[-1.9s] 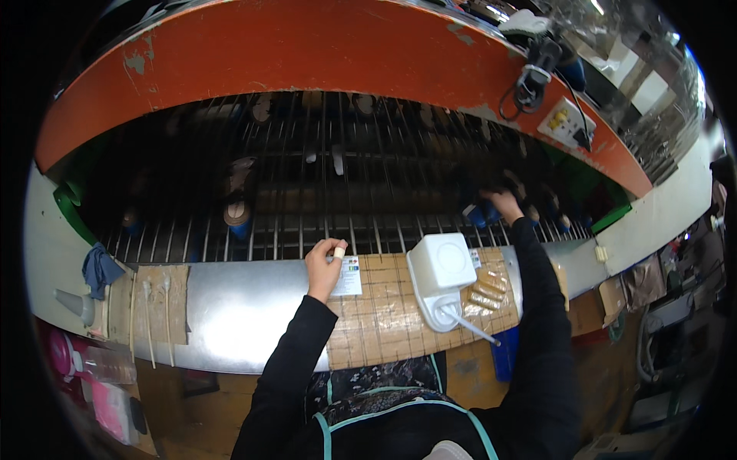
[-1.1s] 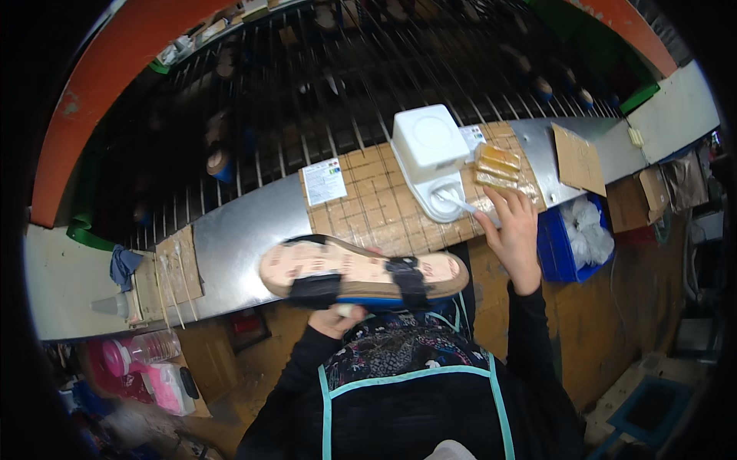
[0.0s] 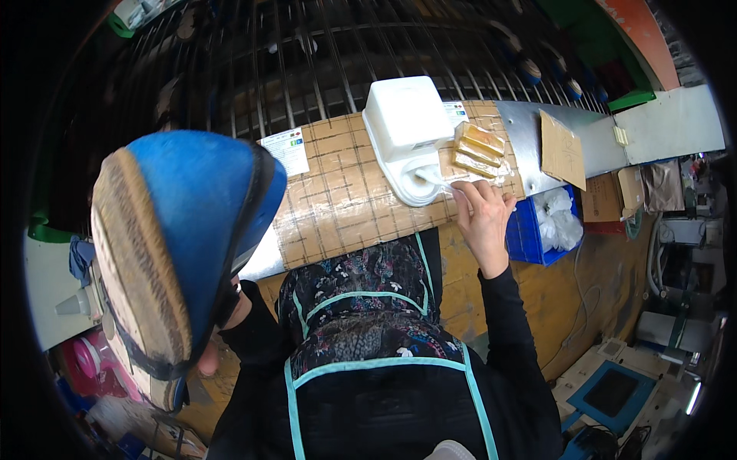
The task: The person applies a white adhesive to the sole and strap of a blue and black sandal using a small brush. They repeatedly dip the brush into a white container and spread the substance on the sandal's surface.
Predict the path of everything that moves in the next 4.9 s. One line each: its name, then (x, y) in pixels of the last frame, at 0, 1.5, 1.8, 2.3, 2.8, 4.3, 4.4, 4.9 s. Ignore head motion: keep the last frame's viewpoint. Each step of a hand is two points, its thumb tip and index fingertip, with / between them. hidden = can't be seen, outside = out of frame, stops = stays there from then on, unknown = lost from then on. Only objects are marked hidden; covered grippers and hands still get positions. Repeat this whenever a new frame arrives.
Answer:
blue and black sandal on a shoe last: (179, 259) (333, 191) (326, 200) (329, 200) (334, 197) (349, 208) stops
small white glue brush: (453, 187) (479, 202) (389, 202) (401, 134) (409, 138) (428, 142) (425, 144) (418, 155)
left hand: (135, 215)/(103, 160) (346, 183)/(317, 169) (336, 202)/(319, 198) (334, 202)/(326, 206) (336, 200)/(330, 205) (352, 199)/(342, 192) stops
right hand: (459, 193)/(457, 188) (455, 201)/(463, 186) (388, 211)/(391, 191) (401, 149)/(404, 124) (412, 151)/(412, 130) (439, 151)/(436, 133) (438, 152)/(434, 135) (433, 160)/(426, 144)

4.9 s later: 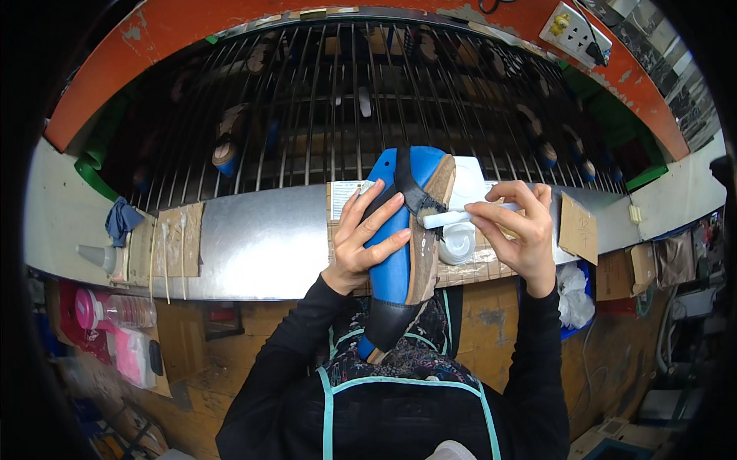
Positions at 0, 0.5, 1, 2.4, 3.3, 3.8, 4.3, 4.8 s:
blue and black sandal on a shoe last: (407, 247) (396, 239) (383, 219) (388, 227) (399, 238) (400, 240) (394, 224) (382, 215)
small white glue brush: (465, 215) (451, 248) (456, 253) (441, 233) (455, 229) (456, 234) (449, 250) (440, 267)
left hand: (405, 242)/(408, 233) (405, 233)/(383, 217) (402, 218)/(355, 193) (393, 232)/(397, 230) (399, 236)/(405, 234) (399, 234)/(405, 229) (399, 220)/(398, 211) (392, 206)/(379, 194)
right hand: (475, 220)/(473, 208) (455, 251)/(451, 239) (452, 257)/(451, 245) (441, 245)/(451, 228) (457, 240)/(464, 226) (464, 243)/(466, 230) (451, 256)/(451, 243) (440, 270)/(441, 257)

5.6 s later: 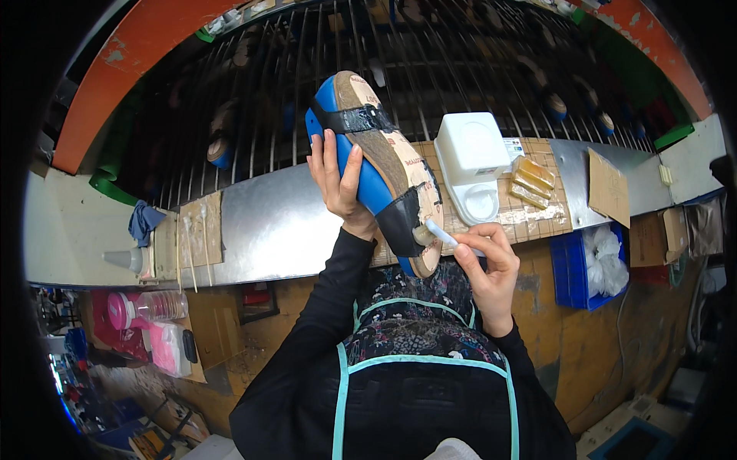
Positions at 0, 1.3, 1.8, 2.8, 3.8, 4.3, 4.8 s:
blue and black sandal on a shoe last: (378, 170) (384, 162) (381, 160) (370, 163) (410, 158) (424, 159) (429, 197)
small white glue brush: (455, 244) (462, 229) (454, 230) (457, 215) (477, 194) (474, 167) (473, 183)
left hand: (387, 164)/(362, 149) (394, 150)/(369, 123) (374, 148)/(358, 119) (366, 156)/(357, 125) (398, 155)/(389, 123) (420, 211)/(409, 157) (426, 270)/(435, 213)
right hand: (455, 245)/(455, 233) (458, 234)/(460, 220) (454, 231)/(452, 219) (459, 221)/(463, 208) (473, 203)/(478, 185) (470, 175)/(472, 156) (468, 192)/(467, 176)

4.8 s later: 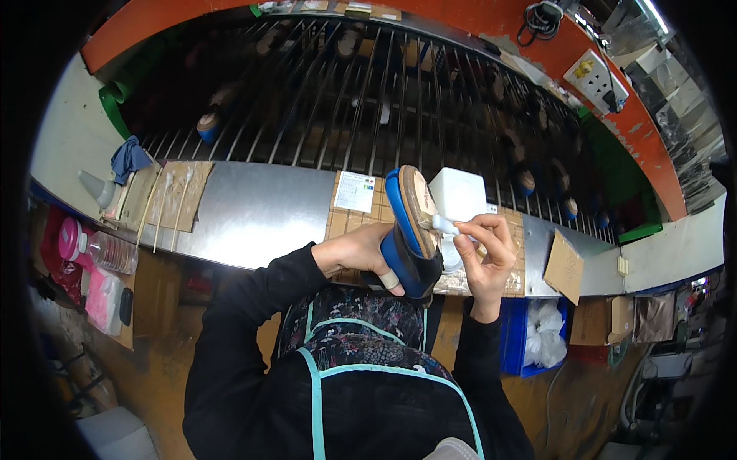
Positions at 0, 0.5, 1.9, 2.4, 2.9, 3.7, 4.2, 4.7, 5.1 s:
blue and black sandal on a shoe last: (412, 233) (416, 258) (392, 274) (346, 224) (312, 224) (403, 248) (395, 245) stops
small white glue brush: (459, 230) (460, 227) (436, 260) (473, 269) (467, 277) (441, 251) (443, 221) (449, 226) (439, 249)
left hand: (394, 296)/(410, 250) (397, 317)/(414, 280) (376, 319)/(411, 269) (295, 204)/(367, 189) (297, 191)/(350, 194) (395, 247)/(399, 219) (398, 261)/(389, 225) (398, 242)/(397, 216) (396, 219)/(404, 212)
right hand: (452, 237)/(456, 223) (456, 231)/(459, 218) (437, 263)/(440, 253) (468, 269)/(472, 269) (466, 272)/(461, 277) (438, 256)/(446, 242) (443, 231)/(450, 217) (448, 233)/(453, 219) (445, 244)/(448, 229)

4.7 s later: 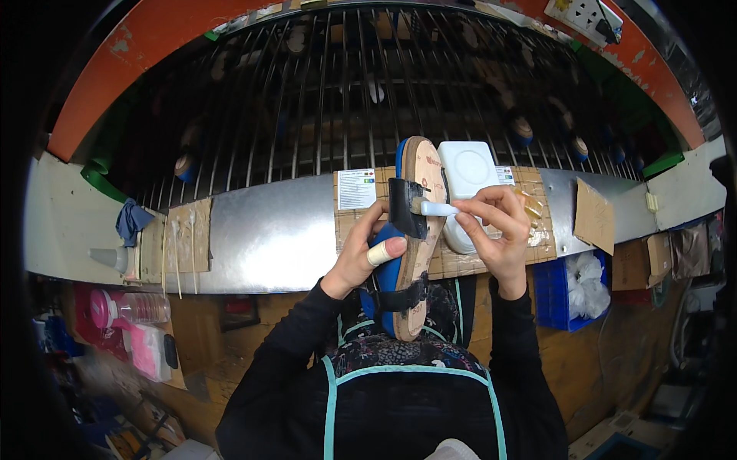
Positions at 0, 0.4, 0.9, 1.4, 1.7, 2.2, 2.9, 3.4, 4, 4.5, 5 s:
blue and black sandal on a shoe last: (407, 239) (406, 240) (393, 241) (390, 240) (387, 237) (389, 224) (388, 231) (395, 232) (394, 233) (392, 235) (383, 237)
small white glue brush: (456, 210) (450, 237) (433, 247) (429, 220) (429, 236) (436, 252) (442, 284) (444, 245) (443, 258) (443, 279) (448, 288)
left hand: (403, 241)/(401, 208) (394, 219)/(407, 201) (369, 213)/(391, 208) (374, 221)/(385, 209) (369, 213)/(383, 202) (376, 202)/(382, 193) (374, 206)/(381, 199) (385, 207)/(390, 205) (383, 208)/(386, 202) (381, 207)/(386, 206) (367, 210)/(375, 207)
right hand: (456, 218)/(458, 202) (456, 230)/(455, 214) (431, 250)/(432, 239) (429, 231)/(432, 217) (429, 242)/(430, 229) (436, 258)/(438, 245) (445, 287)/(444, 276) (446, 251)/(447, 238) (441, 263)/(439, 250) (440, 284)/(440, 271) (444, 287)/(443, 277)

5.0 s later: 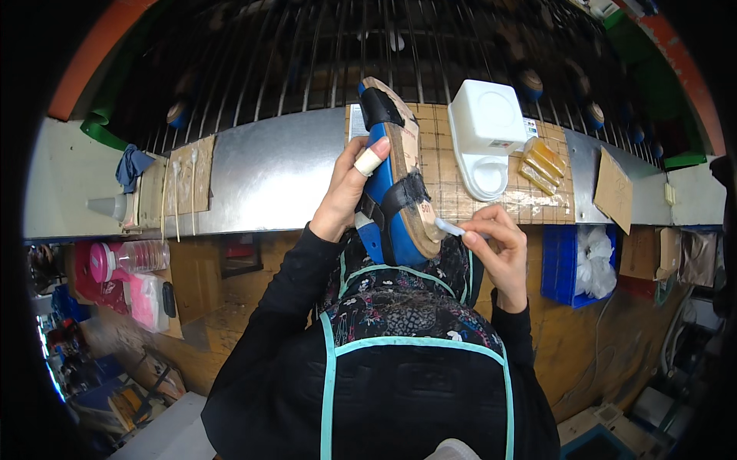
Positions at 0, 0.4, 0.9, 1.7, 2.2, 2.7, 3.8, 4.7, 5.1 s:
blue and black sandal on a shoe last: (396, 172) (391, 168) (392, 164) (412, 171) (384, 220) (411, 260) (361, 161) (386, 167) (360, 151)
small white glue brush: (464, 233) (457, 224) (456, 208) (479, 208) (427, 213) (416, 226) (510, 200) (450, 140) (407, 239)
left hand: (381, 139)/(389, 141) (385, 143)/(378, 138) (386, 139)/(378, 133) (399, 108)/(426, 126) (396, 183)/(435, 193) (414, 255)/(445, 245) (326, 137)/(374, 143) (343, 134)/(393, 124) (315, 120)/(367, 112)
right hand: (460, 232)/(459, 221) (455, 229)/(458, 218) (453, 215)/(457, 202) (465, 212)/(469, 199) (426, 221)/(421, 206) (423, 233)/(411, 219) (511, 201)/(513, 203) (456, 151)/(464, 134) (417, 240)/(420, 225)

